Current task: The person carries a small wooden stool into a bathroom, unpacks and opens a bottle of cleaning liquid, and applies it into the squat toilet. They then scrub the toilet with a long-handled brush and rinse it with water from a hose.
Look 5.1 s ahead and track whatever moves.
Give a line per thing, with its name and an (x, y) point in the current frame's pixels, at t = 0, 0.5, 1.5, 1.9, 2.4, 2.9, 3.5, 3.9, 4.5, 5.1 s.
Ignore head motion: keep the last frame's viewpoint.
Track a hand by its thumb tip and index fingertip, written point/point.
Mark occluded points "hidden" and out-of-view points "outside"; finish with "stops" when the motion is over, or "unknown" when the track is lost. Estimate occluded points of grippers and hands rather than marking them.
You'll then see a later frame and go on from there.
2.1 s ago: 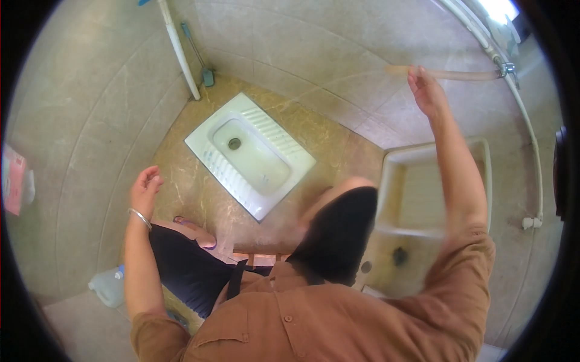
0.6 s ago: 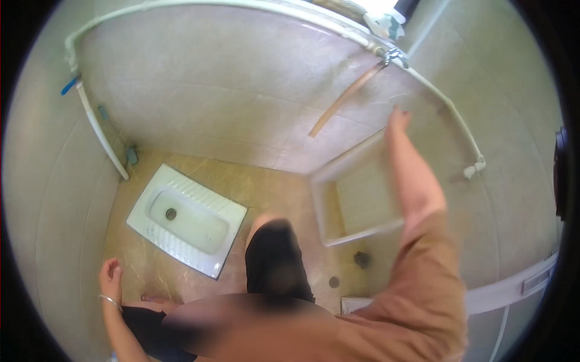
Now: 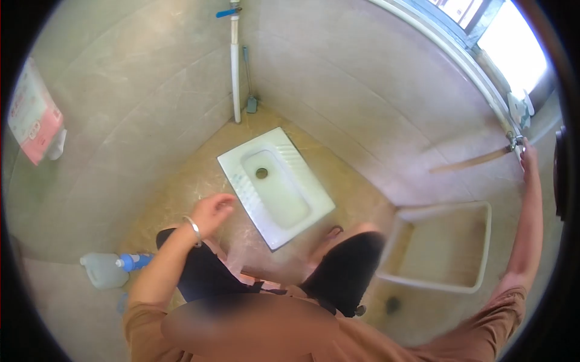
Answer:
long-handled teal toilet brush: (248, 83) (248, 83) (269, 92) (318, 171) (350, 221) (333, 208) (297, 157) (280, 154) (258, 181) (253, 194)
left hand: (230, 211)/(232, 199) (234, 214)/(242, 196) (214, 165)/(224, 154) (229, 192)/(244, 182) (249, 240)/(257, 230) (261, 251)/(263, 251) (273, 254)/(277, 250) (273, 249)/(276, 243) (276, 252)/(279, 246) (275, 260)/(274, 256)
right hand: (522, 139)/(521, 147) (286, 89)/(287, 77) (278, 73)/(283, 73) (335, 192)/(332, 181) (321, 242)/(335, 234) (314, 233)/(326, 223) (293, 180)/(296, 172) (283, 176)/(285, 166) (280, 202)/(276, 190) (287, 210)/(281, 198)

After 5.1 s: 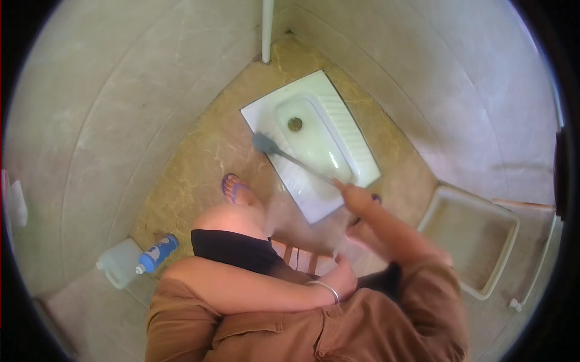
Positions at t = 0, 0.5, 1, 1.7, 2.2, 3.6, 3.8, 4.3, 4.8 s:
long-handled teal toilet brush: (292, 159) (334, 184) (341, 169) (331, 157) (348, 189) (294, 177) (304, 207) (291, 165) (278, 147)
left hand: (347, 287)/(343, 277) (351, 282)/(349, 273) (349, 278)/(346, 271) (328, 272)/(331, 261) (342, 313)/(345, 305) (332, 319)/(335, 310) (330, 311)/(343, 294) (340, 319)/(358, 297) (342, 319)/(359, 298)
right hand: (345, 196)/(337, 179) (357, 221)/(352, 206) (363, 212)/(364, 199) (363, 188)/(359, 176) (367, 219)/(369, 207) (332, 224)/(324, 206) (348, 229)/(334, 213) (336, 204)/(324, 185) (321, 183)/(308, 166)

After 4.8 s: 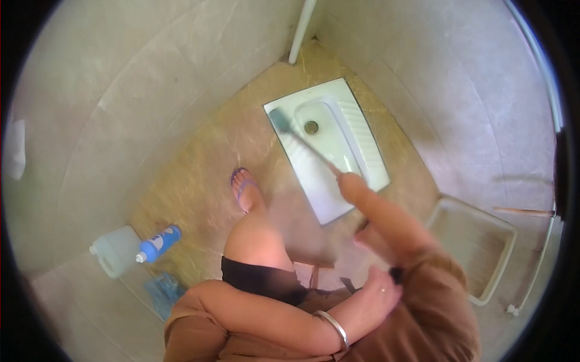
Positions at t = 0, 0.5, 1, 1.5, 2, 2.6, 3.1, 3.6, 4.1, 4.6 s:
long-handled teal toilet brush: (304, 143) (315, 117) (358, 107) (338, 111) (307, 113) (312, 139) (323, 209) (363, 238) (364, 233) (405, 220)
left hand: (381, 305)/(397, 282) (389, 289)/(398, 270) (389, 289)/(398, 269) (390, 285)/(400, 265) (391, 287)/(399, 266) (387, 291)/(399, 269) (353, 306)/(352, 301) (340, 300)/(342, 294) (344, 291)/(355, 283) (343, 290)/(351, 282)
right hand: (343, 181)/(332, 165) (350, 152)/(338, 135) (360, 141)/(362, 126) (363, 149)/(354, 132) (343, 150)/(334, 132) (355, 174)/(346, 159) (360, 253)/(355, 237) (388, 276)/(384, 266) (384, 266)/(381, 258) (401, 251)/(398, 242)

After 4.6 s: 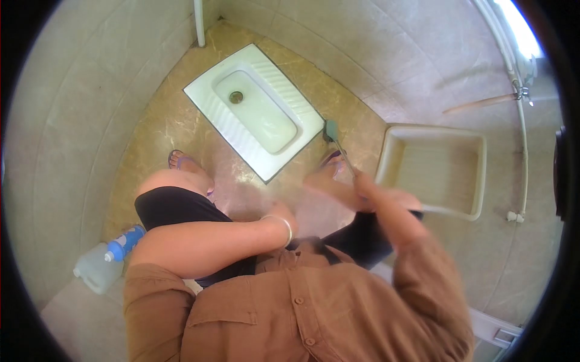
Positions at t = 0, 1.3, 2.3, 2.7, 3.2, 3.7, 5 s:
long-handled teal toilet brush: (342, 150) (272, 53) (253, 59) (257, 63) (269, 49) (228, 81) (263, 148)
left hand: (281, 234)/(291, 225) (290, 195)/(298, 179) (306, 185)/(318, 162) (299, 190)/(307, 165) (274, 198)/(284, 168) (287, 193)/(295, 163) (283, 222)/(295, 195)
right hand: (349, 184)/(343, 176) (296, 73)/(288, 64) (272, 83)/(270, 73) (277, 90)/(272, 79) (295, 68)/(290, 59) (270, 95)/(258, 85) (322, 152)/(306, 148)

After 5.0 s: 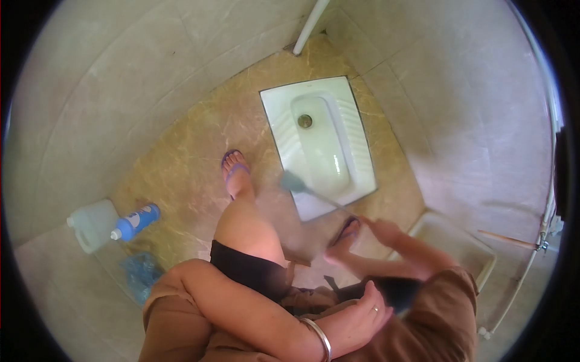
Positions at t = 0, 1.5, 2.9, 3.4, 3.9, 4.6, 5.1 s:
long-handled teal toilet brush: (323, 198) (350, 163) (348, 189) (334, 200) (336, 234) (312, 253) (331, 224)
left hand: (367, 324)/(383, 306) (379, 314)/(394, 291) (381, 312)/(397, 290) (325, 303)/(332, 293) (312, 279)/(316, 267) (284, 269)/(278, 263) (296, 240)/(288, 234)
right hand: (374, 228)/(362, 218) (372, 198)/(365, 182) (382, 220)/(372, 205) (354, 233)/(348, 222) (339, 274)/(340, 260) (336, 299)/(331, 293) (336, 304)/(328, 293)

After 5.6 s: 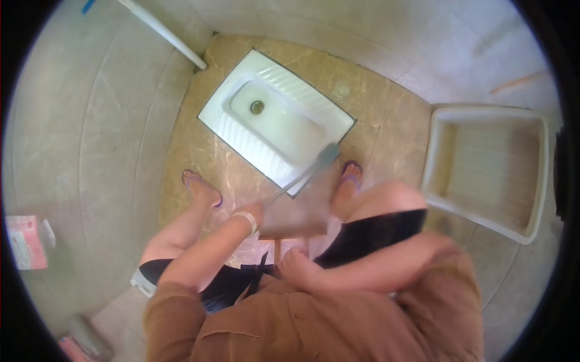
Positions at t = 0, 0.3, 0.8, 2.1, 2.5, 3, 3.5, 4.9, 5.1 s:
long-handled teal toilet brush: (298, 179) (287, 192) (312, 161) (215, 88) (200, 164) (222, 196) (235, 158) (298, 164) (276, 184)
left hand: (262, 209)/(257, 208) (249, 226)/(244, 224) (272, 193)/(267, 190) (200, 123)/(197, 123) (179, 202)/(177, 202) (191, 230)/(189, 221) (196, 187)/(192, 183) (268, 199)/(264, 198) (239, 214)/(235, 214)
right hand: (289, 270)/(291, 259) (294, 267)/(296, 258) (293, 266)/(295, 256) (293, 257)/(283, 249) (284, 264)/(281, 258) (282, 273)/(282, 268) (288, 271)/(291, 264) (291, 273)/(291, 264) (293, 272)/(294, 263)

